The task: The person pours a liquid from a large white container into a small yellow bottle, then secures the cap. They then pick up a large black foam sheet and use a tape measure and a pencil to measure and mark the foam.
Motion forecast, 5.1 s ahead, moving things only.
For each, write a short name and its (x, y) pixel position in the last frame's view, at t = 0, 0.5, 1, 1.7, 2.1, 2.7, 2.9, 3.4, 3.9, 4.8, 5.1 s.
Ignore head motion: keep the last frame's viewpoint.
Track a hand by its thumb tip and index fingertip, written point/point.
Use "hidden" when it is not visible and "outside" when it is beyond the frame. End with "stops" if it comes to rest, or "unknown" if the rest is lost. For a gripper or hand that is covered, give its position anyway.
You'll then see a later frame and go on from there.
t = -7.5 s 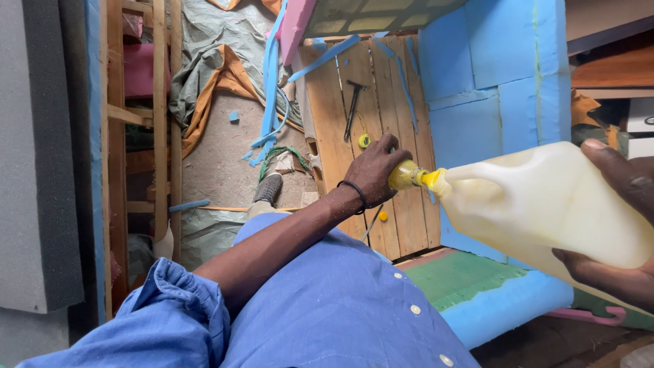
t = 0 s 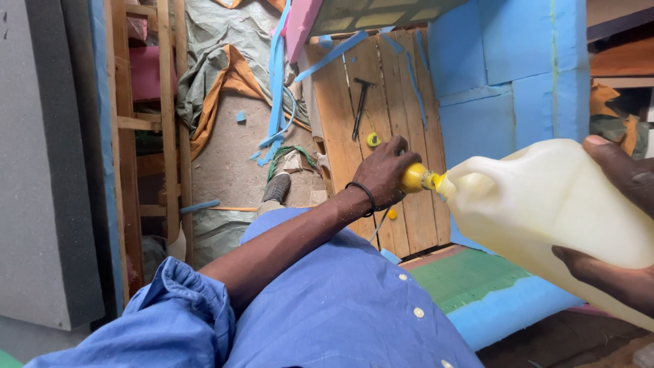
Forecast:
large white plastic jerrycan: hidden hidden (521, 211) (455, 193) (423, 138) (422, 120) (416, 128) stops
small yellow bottle: (409, 178) (410, 172) (406, 157) (438, 148) (414, 104) (394, 106) (392, 112) (395, 138) (392, 168) (392, 157) (395, 145)
small blue bottle cap: hidden hidden hidden hidden hidden hidden hidden hidden (397, 135) (424, 151) (422, 138)
left hand: (400, 190)/(415, 165) (403, 185)/(420, 158) (402, 168)/(412, 140) (438, 162)/(451, 134) (416, 114)/(422, 92) (392, 116)/(403, 97) (389, 122)/(400, 103) (390, 143)/(406, 128) (381, 174)/(407, 156) (388, 167)/(402, 148) (393, 156)/(404, 138)

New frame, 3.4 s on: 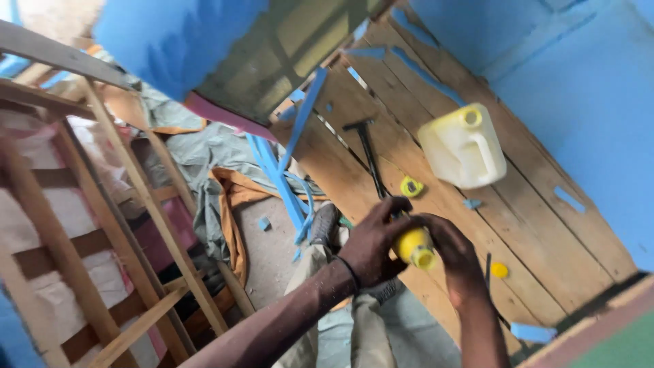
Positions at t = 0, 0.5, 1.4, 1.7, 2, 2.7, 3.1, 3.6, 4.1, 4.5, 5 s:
small yellow bottle: (411, 245) (426, 326) (406, 323) (388, 317) (383, 321) (393, 333) (421, 295) (409, 276) (389, 235) (382, 265) (393, 244)
small blue bottle cap: hidden (404, 258) (469, 293) (425, 324) (430, 338) (461, 335) (483, 301) (451, 290) (438, 273) (428, 260) (416, 243)
left hand: (408, 254)/(423, 219) (416, 324)/(446, 282) (416, 324)/(424, 278) (408, 321)/(414, 272) (404, 336)/(413, 279) (407, 355)/(433, 302) (432, 317)/(448, 256) (411, 305)/(439, 255) (414, 246)/(419, 220) (394, 301)/(409, 265) (387, 264)/(412, 228)
right hand: (433, 227)/(419, 218) (423, 268)/(411, 247) (492, 271)/(480, 250) (431, 314)/(433, 265) (445, 332)/(416, 288) (479, 356)/(437, 295) (533, 235)/(499, 225) (433, 290)/(428, 228) (450, 216)/(439, 217) (404, 245)/(403, 231) (389, 252)/(395, 208)

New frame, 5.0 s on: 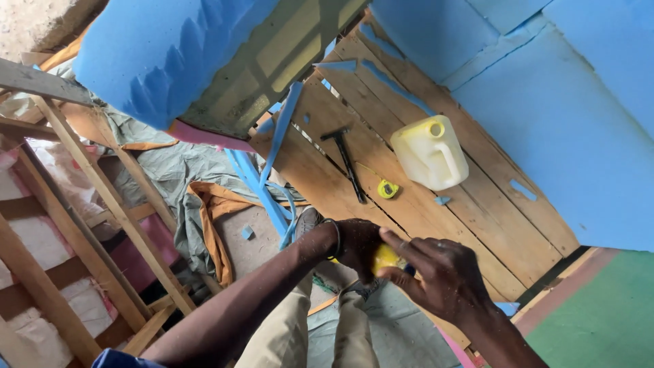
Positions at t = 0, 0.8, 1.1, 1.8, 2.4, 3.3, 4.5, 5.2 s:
large white plastic jerrycan: (429, 153) (429, 153) (429, 153) (429, 153) (429, 153) (429, 153) (348, 249) (336, 263)
small yellow bottle: (382, 260) (392, 234) (391, 254) (437, 239) (433, 245) stops
small blue bottle cap: (408, 271) (407, 246) (398, 269) (431, 261) (450, 256) stops
yellow jerrycan cap: (471, 257) (471, 257) (471, 257) (471, 257) (471, 257) (500, 245) (403, 268) (382, 274)
left hand: (376, 275)/(396, 239) (388, 255)/(401, 214) (390, 275)/(403, 238) (379, 244)/(379, 218) (399, 247)/(398, 226) (475, 192)/(442, 172) (376, 268)/(360, 260) (353, 278)/(339, 271)
right hand: (380, 270)/(383, 230) (413, 219)/(390, 233) (407, 236)/(393, 242) (438, 244)/(444, 230) (458, 241)/(470, 237) (493, 246)/(505, 239) (401, 277)/(390, 261) (384, 290)/(369, 265)

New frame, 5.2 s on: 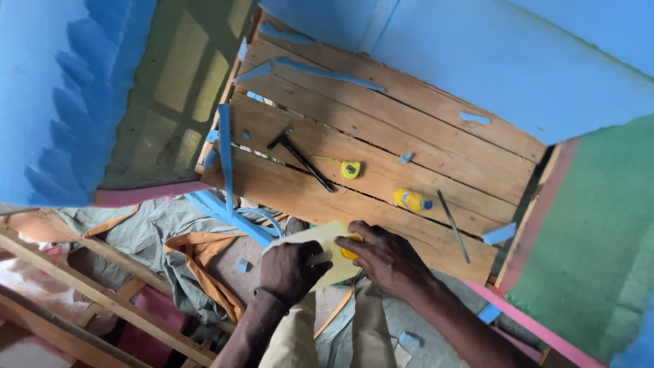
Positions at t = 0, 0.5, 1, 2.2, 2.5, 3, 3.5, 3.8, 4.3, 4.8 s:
large white plastic jerrycan: (317, 256) (346, 248) (352, 211) (332, 222) (324, 231) (366, 185) (368, 192) (369, 211) (365, 222) (261, 313)
yellow jerrycan cap: (350, 247) (380, 223) (407, 207) (370, 199) (342, 146) (434, 98) (455, 117) (449, 131) (406, 135) (209, 267)
left hand: (330, 263)/(315, 262) (337, 245)/(340, 247) (350, 219)/(350, 225) (319, 211)/(321, 217) (319, 175)/(312, 162) (355, 209)/(340, 169) (344, 200)/(346, 177) (348, 209)/(345, 192) (331, 251)/(344, 235) (245, 350)/(266, 332)
right hand: (361, 261)/(336, 243) (365, 222)/(375, 205) (399, 223)/(400, 183) (361, 211)/(382, 169) (375, 286)/(373, 204) (383, 232)/(409, 191) (399, 257)/(405, 204) (409, 260)/(410, 217) (386, 262)/(390, 226) (276, 313)/(289, 268)

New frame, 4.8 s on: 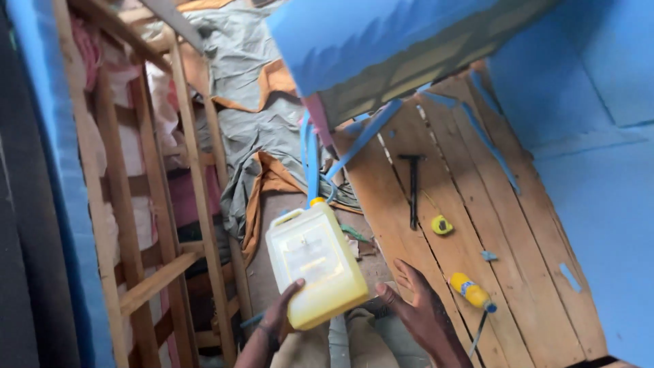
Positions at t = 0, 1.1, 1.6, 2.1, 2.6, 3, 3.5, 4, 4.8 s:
yellow tape measure: (441, 225) (441, 225) (441, 225) (441, 225) (441, 225) (443, 224) (432, 259) (373, 330) outside
thin metal blade: (478, 333) (478, 333) (478, 333) (478, 333) (478, 333) (479, 325) (430, 348) (458, 327) outside
left hand: (301, 283)/(314, 283) (383, 273)/(376, 276) (437, 247)/(425, 245) (414, 289)/(401, 283) (430, 248)/(435, 226) (434, 235)/(449, 219) (440, 264)/(425, 254) (378, 312)/(381, 298) outside
right hand: (381, 283)/(394, 259) (368, 216)/(382, 212) (438, 272)/(442, 276) (434, 311)/(433, 311) (414, 303)/(414, 305) (477, 320)/(484, 325) (437, 329)/(435, 328) (474, 293)/(461, 284) (164, 335)/(158, 336)

